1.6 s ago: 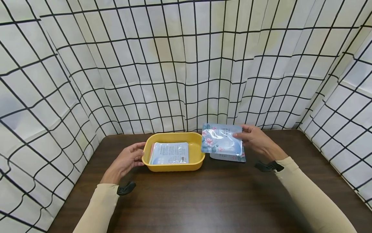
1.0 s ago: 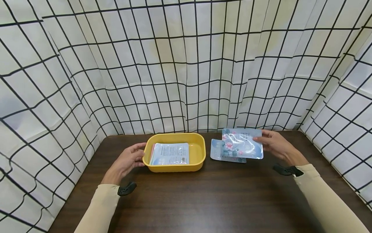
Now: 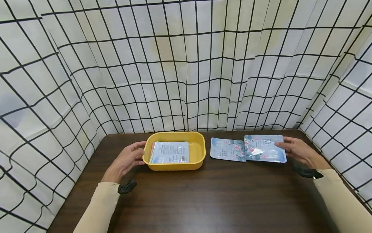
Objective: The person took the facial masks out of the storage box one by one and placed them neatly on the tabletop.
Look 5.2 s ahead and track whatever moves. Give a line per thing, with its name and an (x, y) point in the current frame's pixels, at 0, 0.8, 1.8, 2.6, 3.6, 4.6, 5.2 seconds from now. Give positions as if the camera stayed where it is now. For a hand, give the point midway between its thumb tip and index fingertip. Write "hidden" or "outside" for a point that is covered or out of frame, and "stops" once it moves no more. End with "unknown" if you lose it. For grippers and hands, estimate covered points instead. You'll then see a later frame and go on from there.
right hand: (267, 142) (267, 144) (268, 141) (249, 133) (226, 127) (202, 130) (189, 132)

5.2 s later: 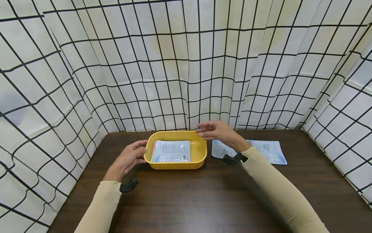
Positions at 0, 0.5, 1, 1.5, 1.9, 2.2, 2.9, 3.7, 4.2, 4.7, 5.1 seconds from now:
right hand: (191, 131) (181, 134) (175, 138) (171, 142) (171, 142) (171, 142) (171, 139) (173, 145) (172, 146) (171, 149) (170, 146)

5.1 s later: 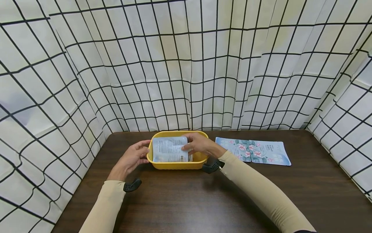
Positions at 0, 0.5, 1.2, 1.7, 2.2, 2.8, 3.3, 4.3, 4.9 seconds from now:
pale blue facial mask packet with printed text: (171, 149) (170, 146) (177, 143) (183, 142) (190, 142) (200, 145) (210, 152) (229, 164) (236, 171)
right hand: (172, 146) (173, 140) (181, 135) (187, 134) (195, 134) (205, 138) (215, 144) (234, 156) (239, 162)

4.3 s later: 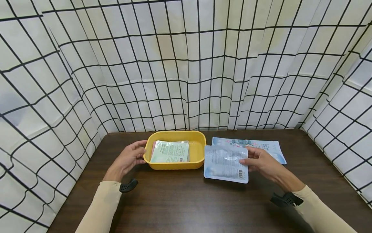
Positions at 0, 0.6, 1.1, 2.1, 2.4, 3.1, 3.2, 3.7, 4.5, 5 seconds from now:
pale blue facial mask packet with printed text: (226, 164) (233, 172) (232, 176) (228, 176) stops
right hand: (231, 155) (236, 161) (236, 166) (236, 159) (235, 156) (225, 149) (224, 148) (217, 143) (204, 136) (194, 136)

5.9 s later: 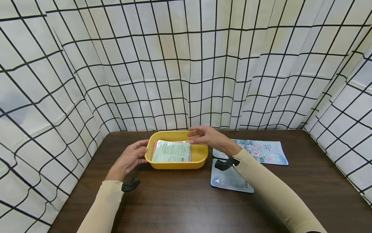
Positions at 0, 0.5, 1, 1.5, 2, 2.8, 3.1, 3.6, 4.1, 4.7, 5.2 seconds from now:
light green facial mask packet: (172, 151) (172, 151) (172, 151) (172, 151) (172, 152) (171, 150) (170, 148) (172, 146) (177, 141) (186, 140) (193, 138)
right hand: (182, 135) (177, 136) (173, 137) (172, 139) (173, 141) (172, 147) (171, 142) (174, 137) (180, 133) (188, 132) (197, 131)

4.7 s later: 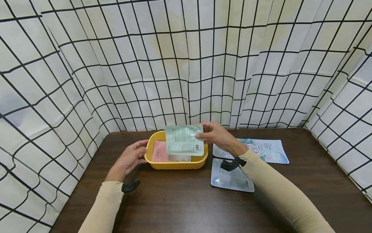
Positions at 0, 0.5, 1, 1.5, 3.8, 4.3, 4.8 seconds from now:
light green facial mask packet: (185, 140) (193, 138) (205, 139) (217, 143) (274, 174) (276, 176) (276, 176)
right hand: (188, 132) (197, 130) (209, 131) (221, 135) (279, 165) (281, 167) unknown

